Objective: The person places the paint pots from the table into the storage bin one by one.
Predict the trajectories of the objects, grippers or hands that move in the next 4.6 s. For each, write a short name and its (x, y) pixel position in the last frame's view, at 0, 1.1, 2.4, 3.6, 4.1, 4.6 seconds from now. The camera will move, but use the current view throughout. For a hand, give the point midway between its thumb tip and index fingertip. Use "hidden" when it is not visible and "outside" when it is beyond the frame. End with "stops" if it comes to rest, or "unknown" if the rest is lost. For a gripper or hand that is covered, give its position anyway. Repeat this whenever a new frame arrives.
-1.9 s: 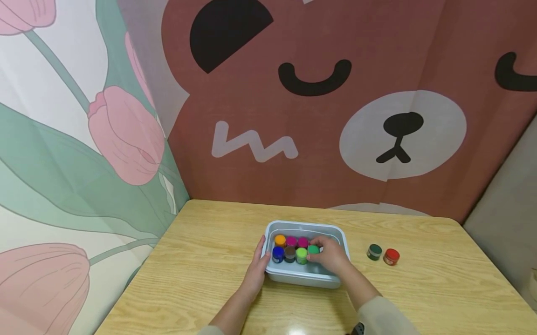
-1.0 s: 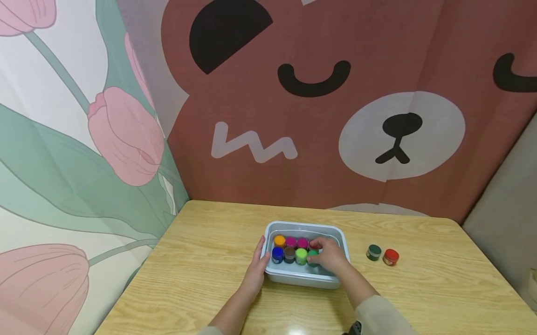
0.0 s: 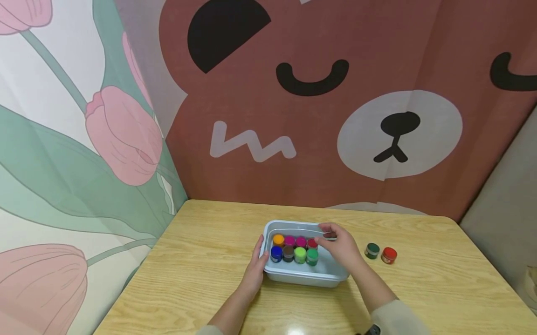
bright red-lidded paint pot: (388, 255) hidden (389, 256) (371, 237) (348, 234) (324, 240)
right hand: (320, 234) (379, 234) (392, 250) (372, 233) (349, 230) (323, 236)

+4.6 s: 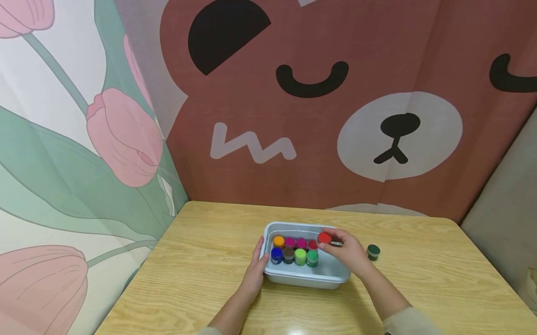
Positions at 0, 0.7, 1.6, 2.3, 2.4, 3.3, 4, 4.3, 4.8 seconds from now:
bright red-lidded paint pot: (324, 241) (298, 255) (295, 261) (299, 271) stops
right hand: (323, 238) (296, 254) (293, 261) (294, 260) (294, 260) (310, 249) (343, 238) (355, 238) (370, 242)

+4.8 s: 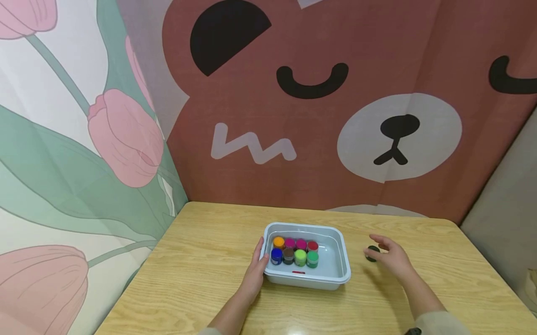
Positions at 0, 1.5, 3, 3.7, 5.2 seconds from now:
dark green-lidded paint pot: (373, 253) (369, 243) (306, 246) (296, 258) (293, 261)
right hand: (370, 243) (370, 238) (305, 244) (294, 257) (289, 262)

